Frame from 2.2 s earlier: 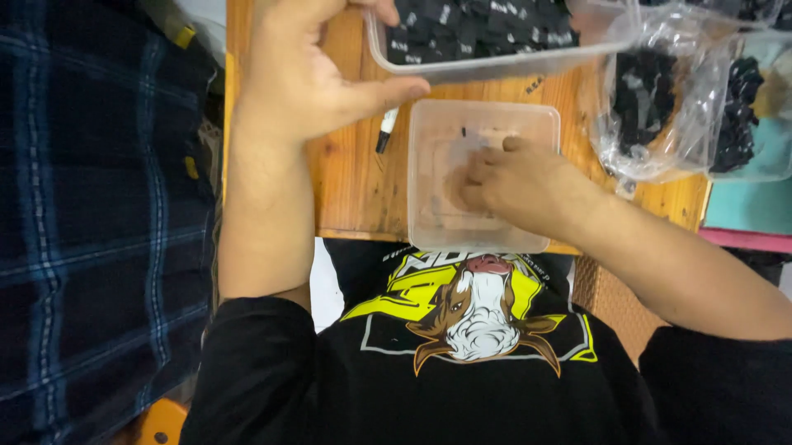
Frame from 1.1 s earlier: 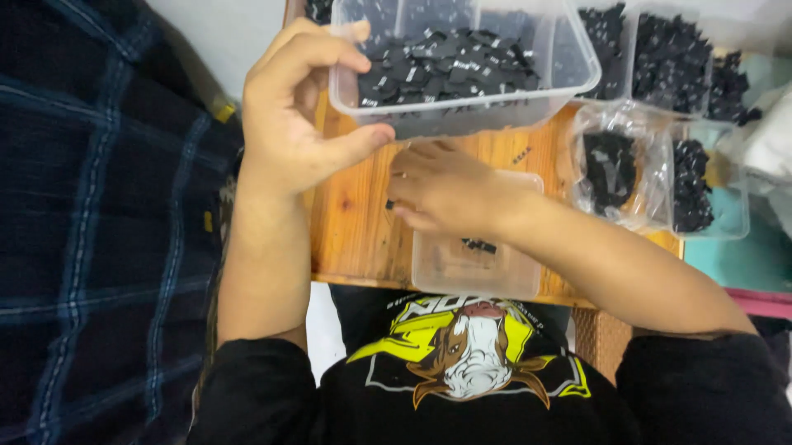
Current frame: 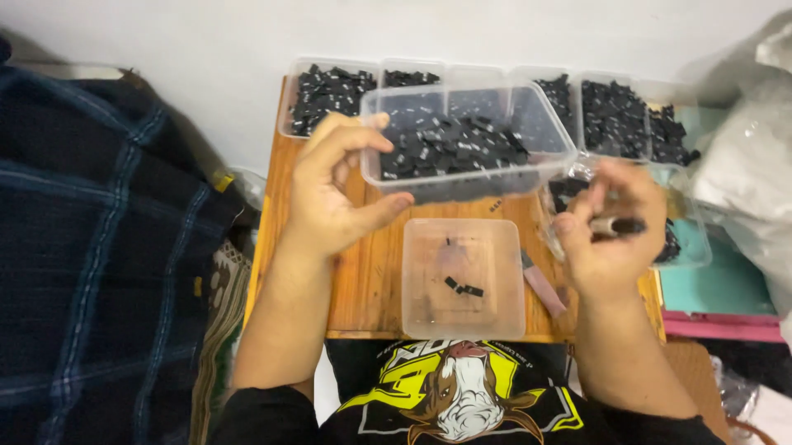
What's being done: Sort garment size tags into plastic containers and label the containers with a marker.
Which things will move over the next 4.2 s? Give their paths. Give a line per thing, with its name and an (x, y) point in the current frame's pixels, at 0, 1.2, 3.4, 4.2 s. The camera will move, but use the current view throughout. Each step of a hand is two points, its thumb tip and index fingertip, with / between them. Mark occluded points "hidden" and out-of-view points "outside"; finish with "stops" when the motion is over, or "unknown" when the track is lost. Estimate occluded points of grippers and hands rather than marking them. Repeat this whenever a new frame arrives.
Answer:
clear rectangular container of black size tags: (460, 143) (504, 174) (454, 179) (461, 171)
white permanent marker: (613, 226) (603, 231) (600, 219) (558, 228)
left hand: (409, 194)/(388, 149) (457, 223)/(436, 177) (425, 202)/(368, 136) (426, 200)/(377, 126)
right hand: (561, 213)/(592, 177) (564, 210)/(563, 209) (607, 215)/(590, 204) (560, 226)/(543, 225)

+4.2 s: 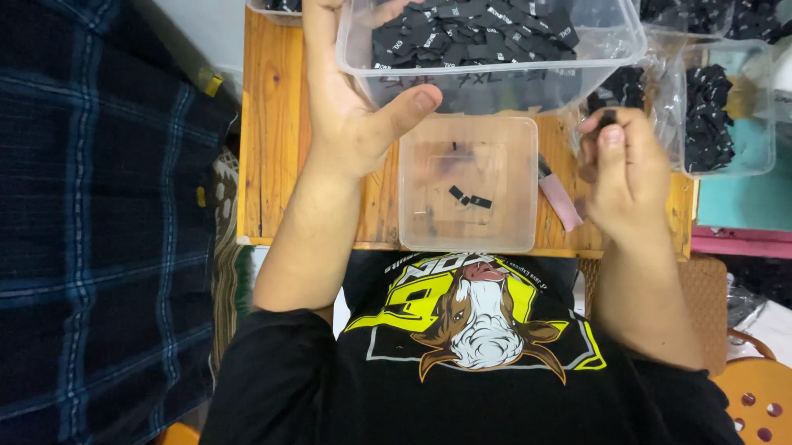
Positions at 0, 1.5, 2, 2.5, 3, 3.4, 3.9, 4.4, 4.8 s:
clear rectangular container of black size tags: (485, 47) (492, 30) (479, 27) (396, 27) (305, 95) (310, 112) stops
white permanent marker: (601, 136) (584, 154) (577, 163) (628, 141) (548, 152) (509, 158) (465, 181) (427, 200) (539, 194)
left hand: (435, 91)/outside (430, 98)/outside (423, 92)/outside (373, 96)/(307, 36) (317, 150)/(256, 127) (311, 179)/(249, 95) (381, 241)/(433, 257) (238, 123)/(281, 157) (319, 196)/(233, 91)
right hand: (609, 130)/(585, 131) (585, 146)/(578, 137) (579, 154)/(566, 147) (622, 129)/(607, 112) (546, 171)/(522, 146) (519, 173)/(485, 183) (431, 256)/(430, 281) (423, 217)/(442, 210) (540, 203)/(533, 177)

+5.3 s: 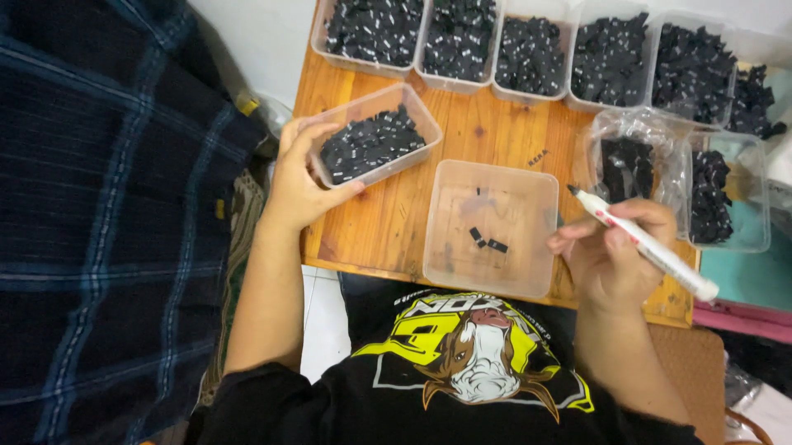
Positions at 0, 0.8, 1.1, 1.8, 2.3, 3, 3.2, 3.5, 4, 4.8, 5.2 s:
clear rectangular container of black size tags: (371, 138) (517, 145) (525, 140) (529, 135) (518, 136) (455, 124) (412, 128) (400, 120) (392, 115) (492, 163) (522, 146)
white permanent marker: (643, 242) (643, 294) (648, 307) (647, 313) (634, 309) (588, 276) (514, 253) (486, 248) (503, 250) (649, 176) (732, 343)
left hand: (359, 186)/(337, 127) (415, 201)/(405, 109) (420, 209)/(408, 112) (431, 228)/(411, 119) (426, 229)/(407, 124) (366, 186)/(340, 100) (341, 169)/(319, 98) (338, 158)/(316, 98) (337, 169)/(324, 102) (443, 236)/(427, 148) (425, 210)/(417, 135)
right hand: (613, 234)/(614, 208) (567, 230)/(587, 218) (580, 238)/(615, 222) (586, 236)/(618, 220) (574, 233)/(600, 218) (557, 253)/(537, 247) (511, 237)/(483, 236) (482, 242)/(458, 235) (491, 241)/(481, 242) (565, 145)/(597, 150) (737, 388)/(696, 294)

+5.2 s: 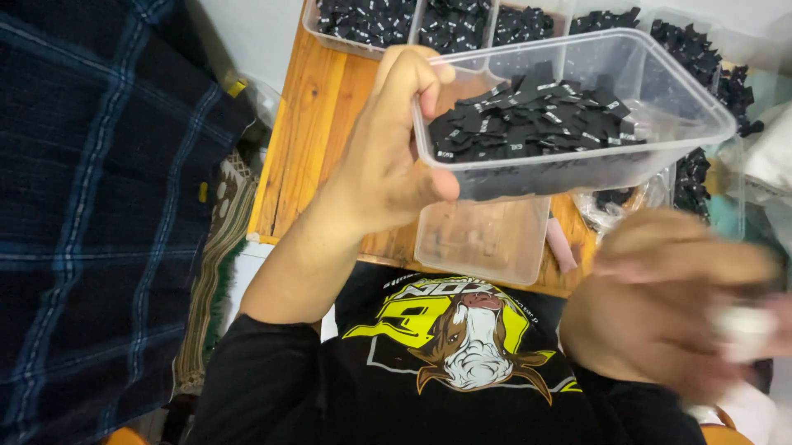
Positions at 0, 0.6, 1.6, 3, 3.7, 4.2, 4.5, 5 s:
clear rectangular container of black size tags: (563, 117) (595, 112) (589, 112) (593, 111) (594, 111) (590, 112) stops
white permanent marker: (740, 331) (600, 312) (574, 318) (575, 321) (586, 315) (581, 317) (580, 317) (583, 310)
left hand: (441, 191)/(426, 115) (490, 185)/(449, 110) (505, 209)/(454, 114) (509, 212)/(446, 122) (508, 213)/(444, 120) (505, 221)/(445, 117) (503, 224)/(450, 108) (499, 216)/(442, 120)
right hand: (744, 375)/(704, 283) (542, 264)/(556, 234) (523, 257)/(556, 245) (522, 265)/(550, 248) (536, 264)/(567, 251) (532, 263)/(563, 251) stops

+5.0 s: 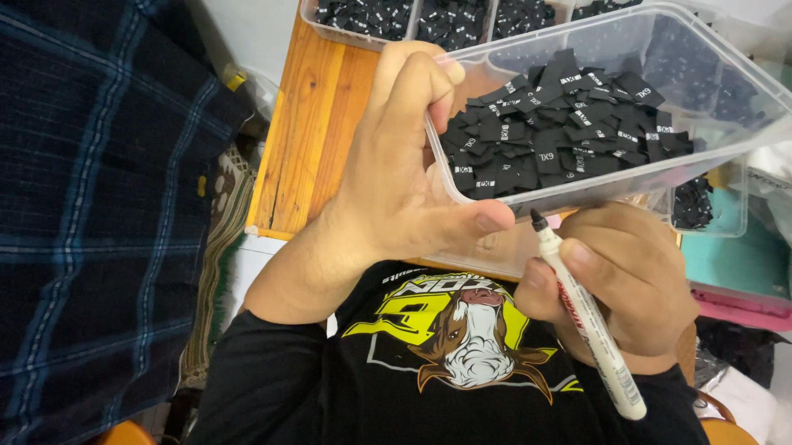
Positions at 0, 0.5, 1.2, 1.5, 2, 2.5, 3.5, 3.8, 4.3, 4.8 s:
clear rectangular container of black size tags: (594, 116) (581, 119) (565, 112) (555, 110) (560, 112) (558, 113) (543, 108) (532, 99) (525, 106) (544, 121)
white permanent marker: (588, 315) (584, 308) (577, 281) (578, 276) (576, 274) (578, 278) (620, 283) (641, 284) (601, 275) (577, 284)
left hand: (503, 222)/(444, 120) (492, 206)/(436, 123) (482, 182)/(429, 122) (473, 164)/(422, 119) (483, 171)/(426, 123) (483, 180)/(425, 124) (443, 133)/(410, 104) (429, 133)/(397, 98) (415, 128)/(394, 103) (436, 151)/(406, 115)
right hand: (536, 262)/(566, 249) (536, 243)/(560, 238) (531, 222)/(555, 217) (532, 218)/(561, 212) (532, 215)/(561, 208) (533, 220)/(557, 214) (573, 230)/(600, 217) (595, 227)/(623, 216) (556, 220)/(583, 208) (531, 230)/(562, 215)

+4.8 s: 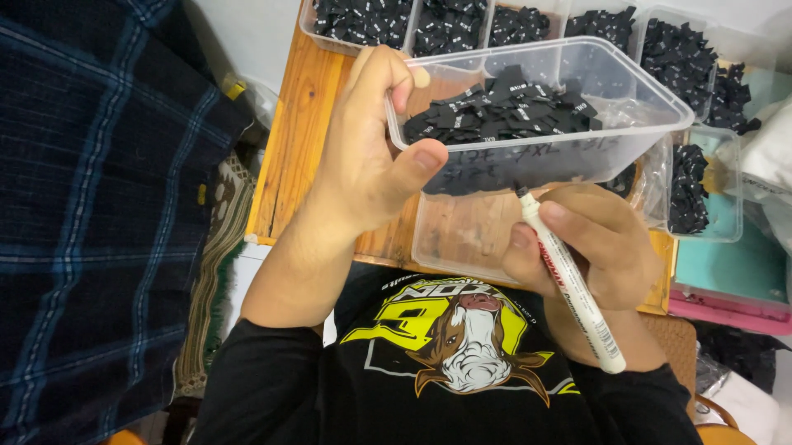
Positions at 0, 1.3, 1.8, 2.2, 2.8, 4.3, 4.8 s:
white permanent marker: (569, 278) (588, 283) (598, 276) (586, 277) (599, 278) (612, 271) (611, 273)
left hand: (427, 145)/(400, 114) (439, 161)/(400, 117) (434, 165)/(399, 120) (432, 169)/(398, 120) (431, 171)/(394, 123) (416, 168)/(386, 122) (412, 170)/(383, 121)
right hand: (525, 227)/(553, 211) (538, 224)/(562, 212) (548, 216)/(578, 205) (533, 221)/(559, 205) (542, 222)/(573, 207) (563, 207)/(593, 193) (558, 208)/(594, 196)

